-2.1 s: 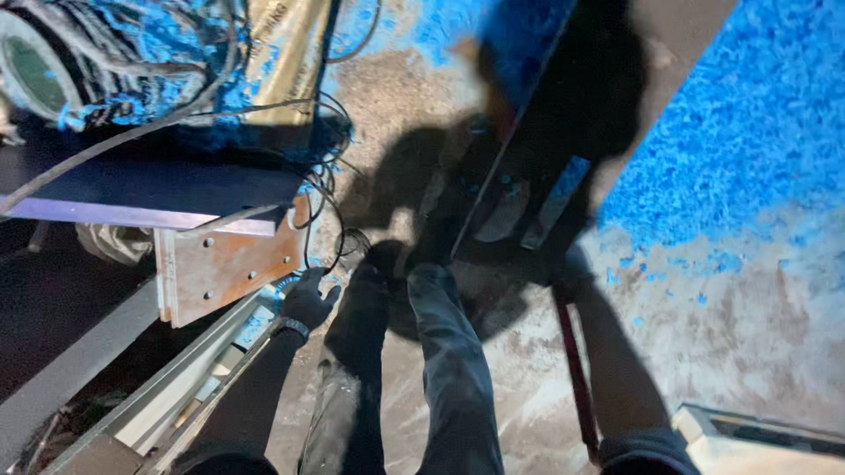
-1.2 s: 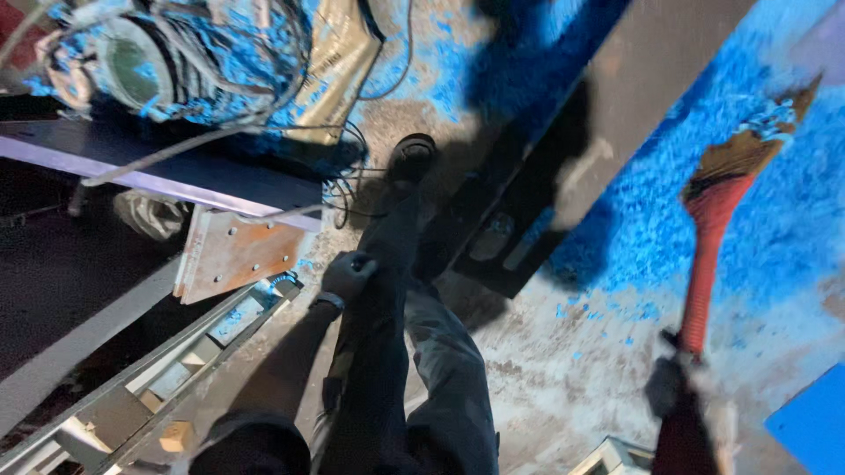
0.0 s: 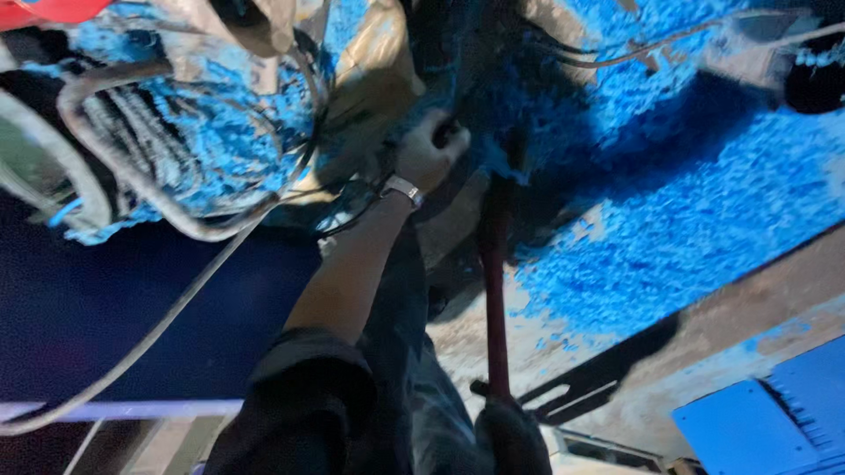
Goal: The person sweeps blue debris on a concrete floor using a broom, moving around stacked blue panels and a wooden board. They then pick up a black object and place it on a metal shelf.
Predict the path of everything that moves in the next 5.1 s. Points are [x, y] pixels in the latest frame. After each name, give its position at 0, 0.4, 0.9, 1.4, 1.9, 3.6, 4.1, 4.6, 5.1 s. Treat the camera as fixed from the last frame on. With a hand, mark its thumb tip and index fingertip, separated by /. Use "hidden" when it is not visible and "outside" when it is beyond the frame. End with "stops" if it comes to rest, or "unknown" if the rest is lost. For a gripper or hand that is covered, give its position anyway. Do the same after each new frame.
red-handled broom: [495, 290] [546, 307] [516, 184] [605, 303] [605, 218] [615, 205] [607, 209] [668, 184] [594, 208]
black power cable: [453, 112] [372, 135] [386, 140] [396, 124] [379, 128] [396, 128] [405, 122] [390, 121] [409, 94]
blue plastic shavings: [667, 198] [717, 216] [740, 201] [782, 210] [756, 223] [743, 210] [758, 196] [760, 200] [785, 219]
left hand: [463, 135]/[449, 126] [369, 153]/[365, 160] [376, 167]/[365, 175] [378, 155]/[368, 160] [352, 160]/[344, 164] [367, 170]/[359, 173] [368, 169]/[358, 171] [363, 165]/[353, 170] [323, 168]/[322, 169]
right hand: [492, 380]/[483, 393] [527, 301]/[520, 302] [504, 229]/[513, 247] [573, 301]/[567, 323] [596, 205]/[604, 228] [614, 205]/[599, 211] [601, 202]/[587, 213] [650, 181]/[640, 200] [584, 215]/[580, 236]

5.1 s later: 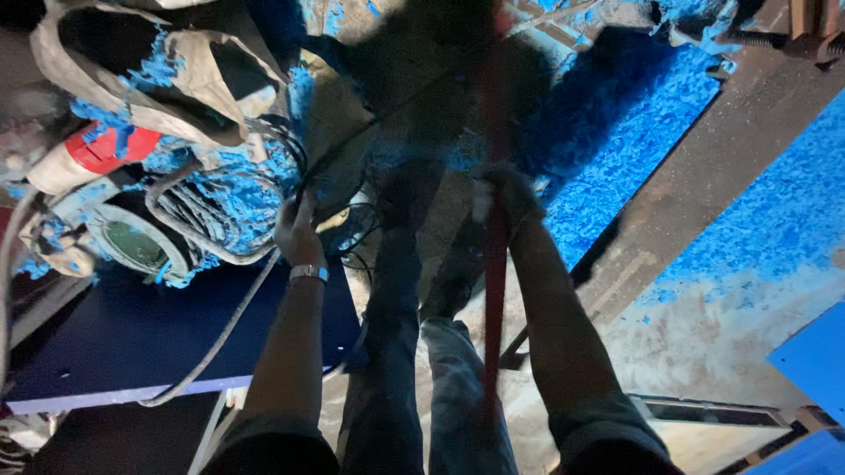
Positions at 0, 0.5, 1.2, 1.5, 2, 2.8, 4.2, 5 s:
red-handled broom: [496, 172] [519, 188] [527, 219] [521, 265] [539, 228] [485, 307] [547, 408] [745, 291]
black power cable: [357, 132] [351, 135] [367, 135] [368, 126] [363, 136] [352, 150] [429, 208] [429, 208]
blue plastic shavings: [621, 139] [618, 133] [623, 148] [615, 152] [614, 146] [611, 169] [741, 305] [808, 260]
left hand: [306, 199]/[308, 200] [307, 198]/[309, 202] [314, 202]/[316, 206] [314, 202]/[317, 209] [314, 206]/[315, 208] [330, 207]/[329, 206] [497, 418]/[487, 405] [660, 405]/[664, 392]
right hand: [492, 179]/[493, 195] [515, 193]/[517, 210] [523, 222]/[526, 236] [522, 245]/[516, 254] [541, 197]/[543, 209] [471, 296]/[476, 307] [539, 416]/[536, 423] [736, 292]/[734, 299]

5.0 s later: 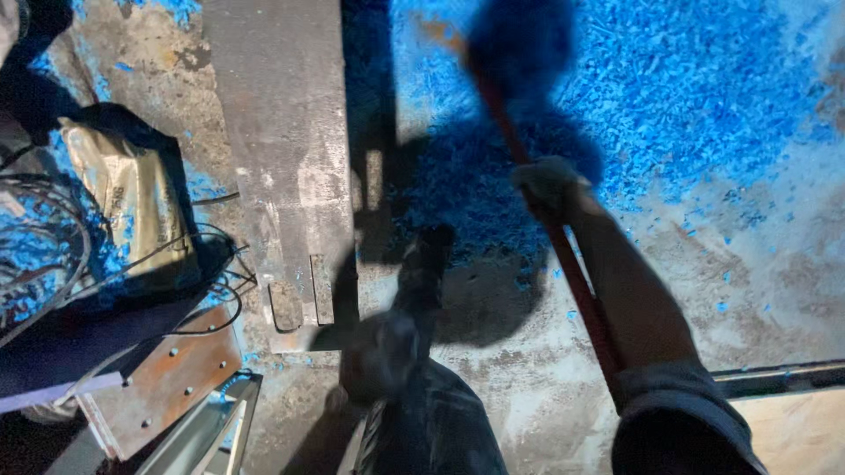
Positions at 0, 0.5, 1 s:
red-handled broom: [528, 172] [549, 256] [744, 407]
blue plastic shavings: [568, 106] [590, 76] [723, 106]
left hand: [402, 328]/[394, 308] [364, 272]/[349, 235] [445, 295]/[425, 280]
right hand: [518, 176]/[523, 186] [553, 295]/[560, 307] outside

